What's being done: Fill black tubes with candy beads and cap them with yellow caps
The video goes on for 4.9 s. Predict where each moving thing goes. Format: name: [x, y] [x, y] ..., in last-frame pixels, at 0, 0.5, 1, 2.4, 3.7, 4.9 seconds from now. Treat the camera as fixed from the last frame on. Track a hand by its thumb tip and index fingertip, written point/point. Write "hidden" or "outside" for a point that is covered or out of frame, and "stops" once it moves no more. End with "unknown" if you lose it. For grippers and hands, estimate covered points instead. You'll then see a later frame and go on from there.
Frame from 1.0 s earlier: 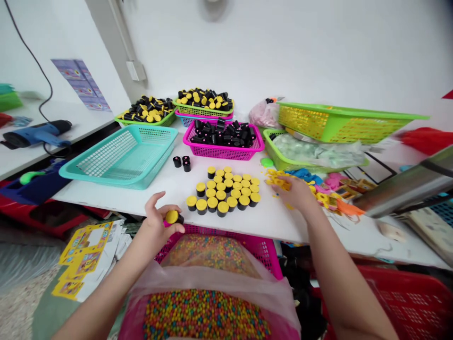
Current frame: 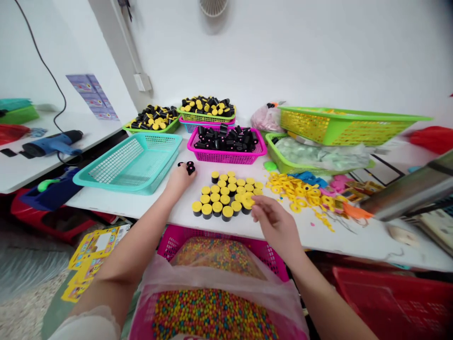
black tube: [191, 170] [210, 239] [208, 240] [221, 255] [197, 215] [197, 215]
yellow flip cap: [248, 202] [225, 231] [220, 238] [222, 252] [196, 209] [196, 209]
yellow flip cap: hidden hidden hidden hidden [308, 200] [220, 240]
left hand: [196, 172]/[190, 170] [221, 261]/[214, 234] [218, 255]/[216, 236] [221, 278]/[219, 237] [185, 189]/[183, 179] unknown
right hand: [257, 207]/[253, 199] [234, 249]/[224, 241] [228, 249]/[219, 249] [238, 272]/[231, 247] [302, 207]/[307, 197] [223, 252]/[220, 234]

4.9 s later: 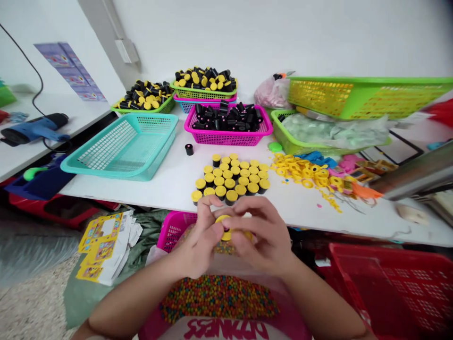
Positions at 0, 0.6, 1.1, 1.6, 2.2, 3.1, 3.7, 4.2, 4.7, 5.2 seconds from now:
black tube: hidden [225, 240] [216, 243] [179, 195] [188, 193] stops
yellow flip cap: [225, 227] [223, 226] [225, 245] [176, 191] [188, 187] stops
black tube: [189, 149] [189, 149] [189, 149] [189, 149] [189, 148] [207, 218] [220, 236] [226, 231] [220, 232] [224, 237]
yellow flip cap: hidden hidden hidden hidden [308, 177] [216, 215] [223, 226] [227, 217] [220, 217] [228, 232]
right hand: [229, 239]/[226, 221] [230, 249]/[224, 219] [231, 254]/[210, 215] [302, 174]/[299, 179] [313, 181]/[312, 175] [241, 231]/[224, 228] [235, 239]/[224, 238] [242, 228]/[233, 225] [233, 230]/[221, 218] [238, 247]/[232, 223]

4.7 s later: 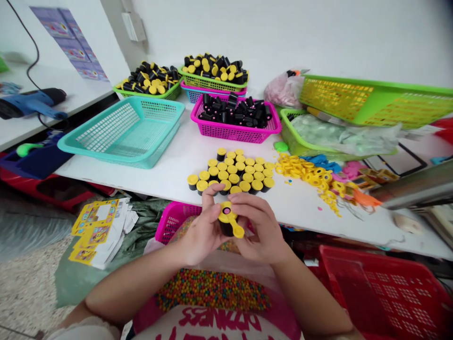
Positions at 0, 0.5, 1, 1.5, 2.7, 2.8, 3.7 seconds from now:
black tube: [227, 226] [235, 231] [211, 211] [190, 191] hidden hidden hidden
yellow flip cap: [227, 212] [237, 226] [211, 206] [188, 184] hidden hidden hidden
bunch of yellow-capped black tubes: [222, 180] [222, 180] [222, 180] [224, 183] [179, 149] [142, 127] [128, 137]
bunch of yellow-capped black tubes: [246, 165] [246, 165] [246, 165] [246, 165] [246, 165] [246, 165] [236, 161]
left hand: [221, 204]/[222, 191] [231, 236]/[234, 209] [215, 219]/[216, 196] [208, 199]/[192, 165] [178, 174]/[177, 129] [147, 149]/[142, 110] [223, 182]/[209, 143]
right hand: [238, 226]/[230, 212] [247, 243]/[242, 218] [250, 214]/[252, 184] [243, 204]/[263, 177] [180, 175]/[185, 133] [145, 153]/[156, 115] [252, 179]/[261, 147]

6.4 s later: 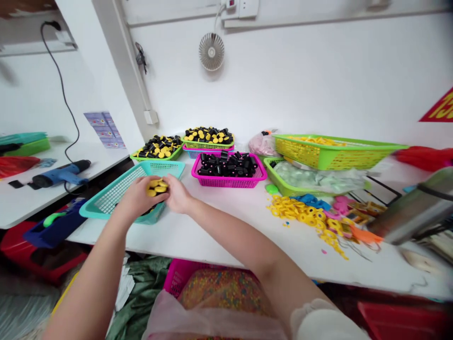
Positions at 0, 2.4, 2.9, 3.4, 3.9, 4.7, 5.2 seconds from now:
black tube with pink center: hidden hidden hidden hidden hidden [257, 210] [254, 219]
handful of black tubes: hidden hidden [208, 174] [219, 167] [234, 205] hidden hidden
left hand: [167, 193]/[161, 179] [195, 185]/[200, 179] [195, 186]/[200, 179] [196, 186]/[201, 179] [224, 200]/[227, 193] [237, 228]/[240, 216] [236, 230]/[239, 225]
right hand: [165, 170]/[151, 180] [204, 178]/[205, 176] [205, 177]/[207, 176] [211, 164]/[212, 161] [229, 204]/[227, 196] [249, 206]/[247, 198] [252, 234]/[247, 223]

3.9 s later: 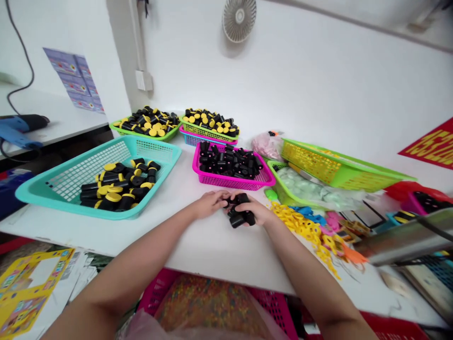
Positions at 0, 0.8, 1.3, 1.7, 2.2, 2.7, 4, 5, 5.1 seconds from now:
black tube with pink center: hidden [234, 227] [235, 235] [231, 234] [233, 236] stops
black tube with pink center: hidden [265, 220] [260, 232] [256, 234] [255, 239] stops
black tube with pink center: hidden [223, 201] [223, 201] [223, 201] [223, 201] [224, 200] [235, 226] stops
black tube with pink center: hidden [239, 206] [239, 206] [239, 206] [239, 206] [260, 201] [245, 228] stops
black tube with pink center: hidden hidden [258, 220] [258, 220] [258, 220] [258, 220] [232, 204] [231, 216] [231, 216]
black tube with pink center: hidden [256, 206] [256, 206] [256, 206] [256, 206] [256, 206] [247, 205] [239, 217] [239, 217]
left hand: [225, 201]/[229, 194] [239, 237]/[243, 223] [239, 241]/[244, 235] [236, 242]/[238, 238] [233, 244]/[237, 223] [233, 224]/[236, 211] [227, 210]/[237, 202] [228, 169]/[230, 163] [230, 172]/[230, 166]
right hand: [235, 209]/[232, 198] [254, 212]/[251, 202] [254, 245]/[249, 231] [255, 245]/[242, 230] [248, 210]/[240, 201] [256, 206]/[255, 193] [251, 210]/[247, 203] [231, 197]/[228, 189] [234, 199]/[230, 191]

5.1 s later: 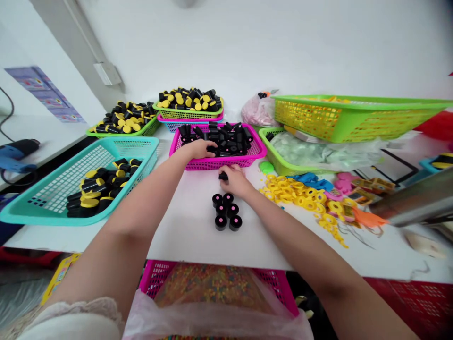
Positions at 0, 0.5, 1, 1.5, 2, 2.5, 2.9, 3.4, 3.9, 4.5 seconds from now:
black tube with pink center: [223, 176] [228, 183] [229, 187] [231, 190] stops
black tube with pink center: [211, 148] [204, 144] [212, 194] [220, 191] stops
black tube with pink center: hidden hidden hidden hidden hidden hidden hidden [235, 168] [238, 174] [228, 180]
black tube with pink center: hidden hidden hidden hidden hidden hidden hidden hidden [208, 173] [215, 180]
left hand: [212, 154]/[213, 147] [209, 157]/[214, 145] [207, 190]/[208, 180] [208, 183]/[212, 177] [207, 158]/[214, 158] [201, 163]/[200, 149] [199, 146]/[200, 143] [245, 177]/[259, 159] [215, 179]/[218, 174] [214, 188]/[224, 173]
right hand: [221, 181]/[217, 174] [230, 188]/[222, 177] unknown

